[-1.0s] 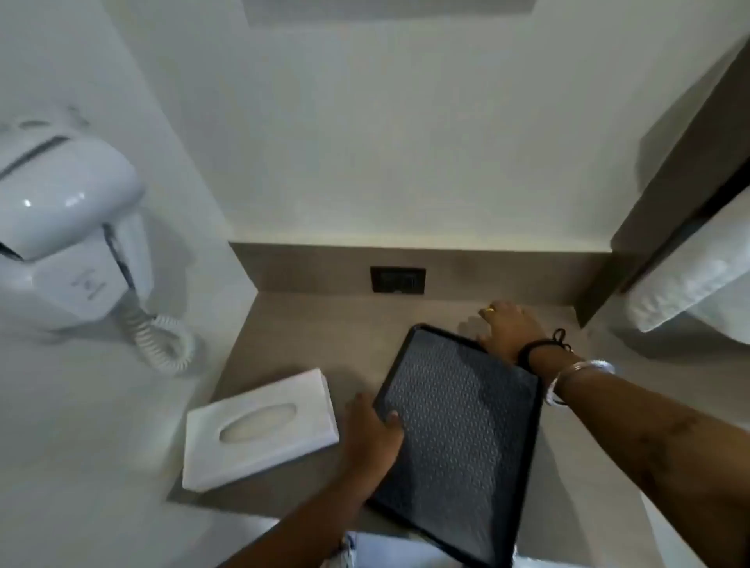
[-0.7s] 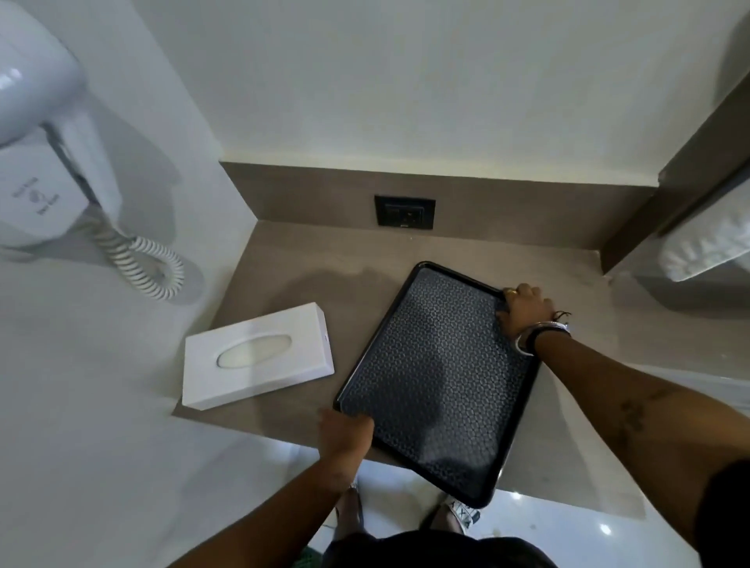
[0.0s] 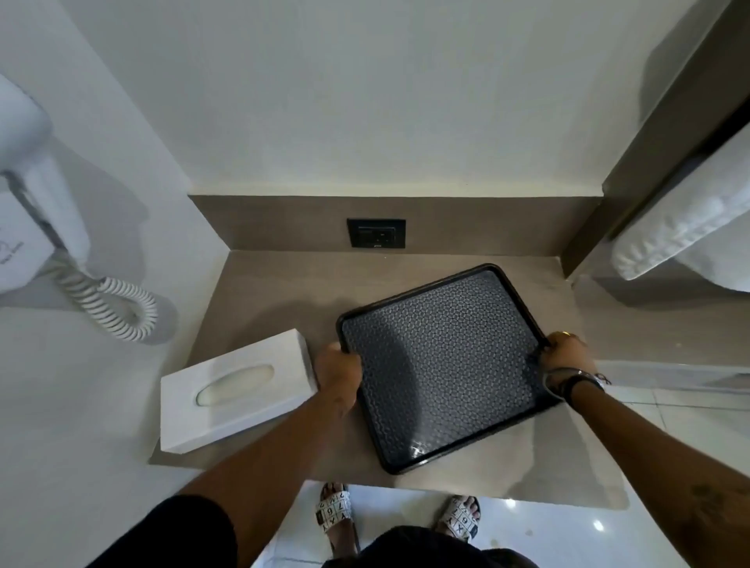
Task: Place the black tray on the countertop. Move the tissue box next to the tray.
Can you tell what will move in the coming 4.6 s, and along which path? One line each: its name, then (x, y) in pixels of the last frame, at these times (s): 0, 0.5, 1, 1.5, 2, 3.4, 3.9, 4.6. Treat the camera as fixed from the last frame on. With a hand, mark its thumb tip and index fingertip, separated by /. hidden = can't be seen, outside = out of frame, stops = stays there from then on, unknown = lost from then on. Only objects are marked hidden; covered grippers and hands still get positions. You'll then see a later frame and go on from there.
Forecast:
black textured tray: (445, 363) (422, 353) (420, 353) (423, 348) (420, 319) (417, 311) stops
white tissue box: (237, 389) (237, 389) (237, 389) (237, 389) (237, 389) (237, 387) (235, 354) (235, 307)
left hand: (350, 352)/(357, 356) (344, 314)/(342, 309) (372, 333)/(338, 317) (392, 440)/(373, 395) (388, 395)/(370, 363) (255, 434)/(244, 343) (267, 379)/(235, 313) (273, 299)/(216, 282)
right hand: (547, 353)/(545, 352) (519, 379)/(518, 373) (510, 374)/(530, 364) (430, 433)/(456, 398) (426, 393)/(449, 367) (322, 448)/(344, 403) (322, 452)/(340, 398) (325, 447)/(343, 397)

